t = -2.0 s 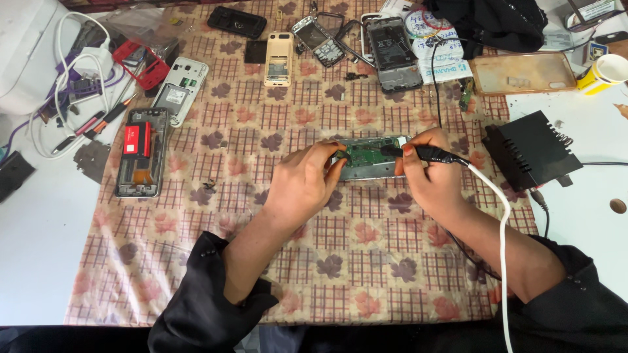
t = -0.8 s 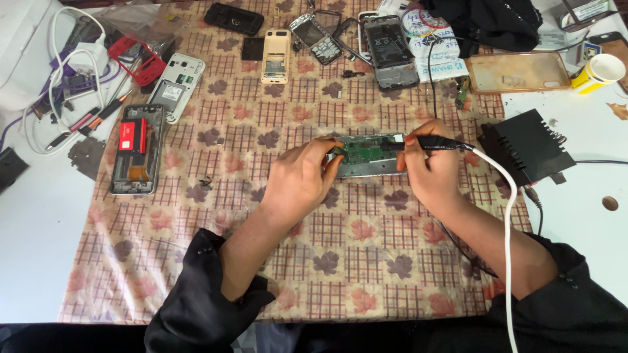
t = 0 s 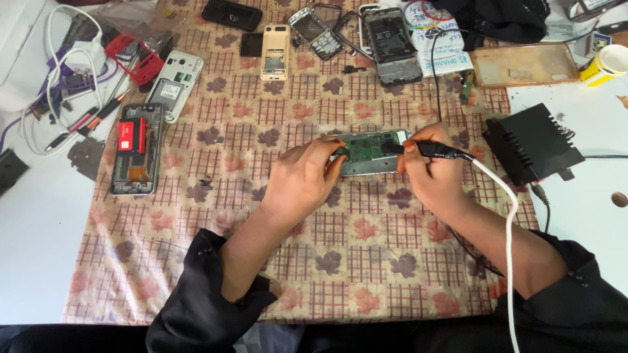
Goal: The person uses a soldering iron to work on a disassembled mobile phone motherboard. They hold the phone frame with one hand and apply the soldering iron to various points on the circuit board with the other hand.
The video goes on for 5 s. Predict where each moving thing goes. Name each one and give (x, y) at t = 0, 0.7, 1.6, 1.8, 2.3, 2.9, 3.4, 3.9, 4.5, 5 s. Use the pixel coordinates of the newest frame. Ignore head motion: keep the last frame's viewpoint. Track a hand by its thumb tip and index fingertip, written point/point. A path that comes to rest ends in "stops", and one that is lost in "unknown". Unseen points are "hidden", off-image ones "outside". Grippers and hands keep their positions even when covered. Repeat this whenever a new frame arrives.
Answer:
black soldering iron with white cord: (430, 149) (423, 158) (423, 158) (423, 158) (420, 160) (425, 146) (427, 148) (424, 149) (430, 142) (429, 147)
right hand: (408, 146)/(413, 146) (401, 153)/(408, 152) (399, 155)/(409, 154) (399, 156)/(409, 154) (398, 156)/(407, 155) (403, 142)/(411, 145) (407, 143)/(412, 146) (403, 147)/(407, 146) (409, 139)/(414, 141) (409, 142)/(414, 145)

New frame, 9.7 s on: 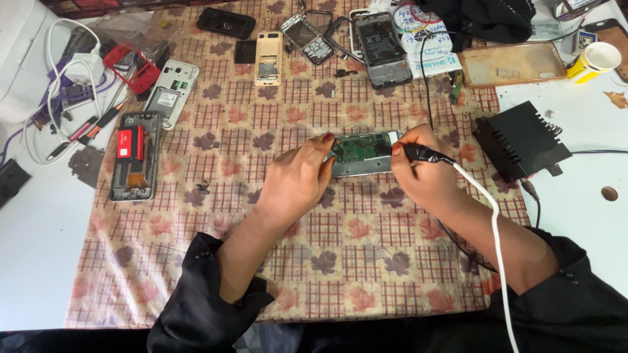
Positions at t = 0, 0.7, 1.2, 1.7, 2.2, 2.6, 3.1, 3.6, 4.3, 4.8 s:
black soldering iron with white cord: (415, 152) (420, 150) (419, 151) (420, 147) (426, 143) (427, 143) (424, 144) stops
right hand: (395, 148)/(405, 148) (400, 146)/(407, 146) (397, 146)/(406, 146) (400, 146)/(406, 145) (405, 138)/(412, 142) (408, 138)/(413, 141) (405, 139)/(412, 142) (403, 139)/(410, 142) stops

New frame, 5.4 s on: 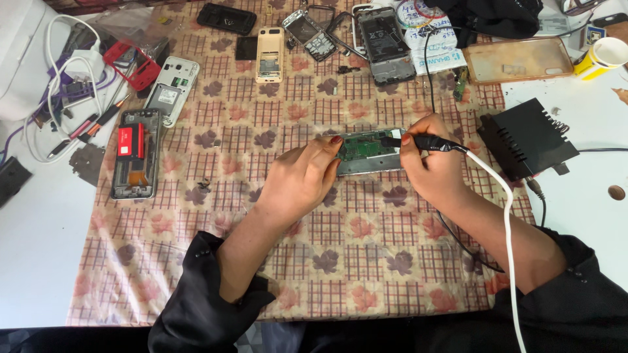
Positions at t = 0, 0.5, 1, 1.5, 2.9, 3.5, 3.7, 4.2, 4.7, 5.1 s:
black soldering iron with white cord: (425, 142) (425, 143) (440, 118) (440, 125) (433, 140) (432, 141) (434, 140) (434, 145) (430, 147) (428, 149)
right hand: (404, 139)/(411, 139) (404, 138)/(411, 139) (423, 120)/(423, 124) (423, 121)/(427, 126) (411, 138)/(417, 138) (414, 136)/(420, 138) (414, 136)/(420, 137) (415, 140)/(419, 139) (410, 145)/(417, 143) (408, 145)/(414, 144)

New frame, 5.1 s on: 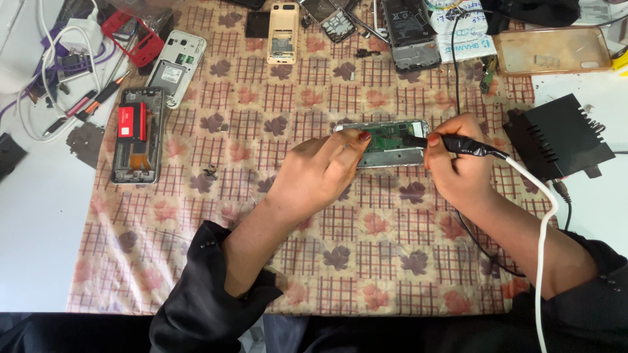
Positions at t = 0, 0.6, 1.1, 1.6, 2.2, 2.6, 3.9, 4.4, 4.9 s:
black soldering iron with white cord: (453, 144) (431, 164) (458, 137) (444, 152) (451, 144) (463, 125) (427, 171) (464, 126) (464, 127)
right hand: (431, 138)/(438, 138) (412, 154)/(424, 156) (437, 136)/(440, 134) (420, 143)/(434, 143) (429, 138)/(437, 141) (442, 120)/(447, 123) (410, 156)/(422, 161) (446, 122)/(449, 124) (447, 125)/(450, 127)

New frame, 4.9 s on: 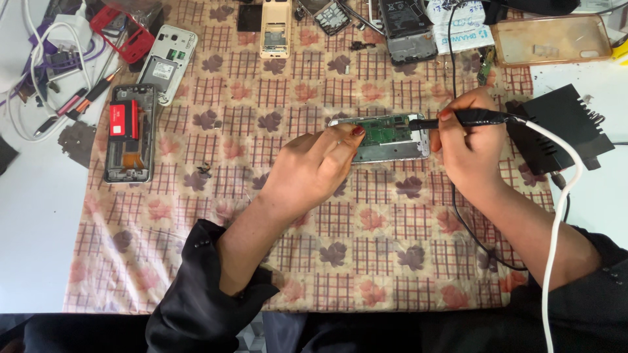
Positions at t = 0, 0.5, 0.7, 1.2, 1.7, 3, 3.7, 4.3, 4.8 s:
black soldering iron with white cord: (464, 118) (440, 148) (431, 160) (445, 144) (455, 125) (469, 114) stops
right hand: (446, 115)/(449, 118) (419, 137)/(431, 142) (411, 146)/(425, 147) (422, 133)/(434, 136) (433, 121)/(439, 121) (450, 107)/(455, 114) stops

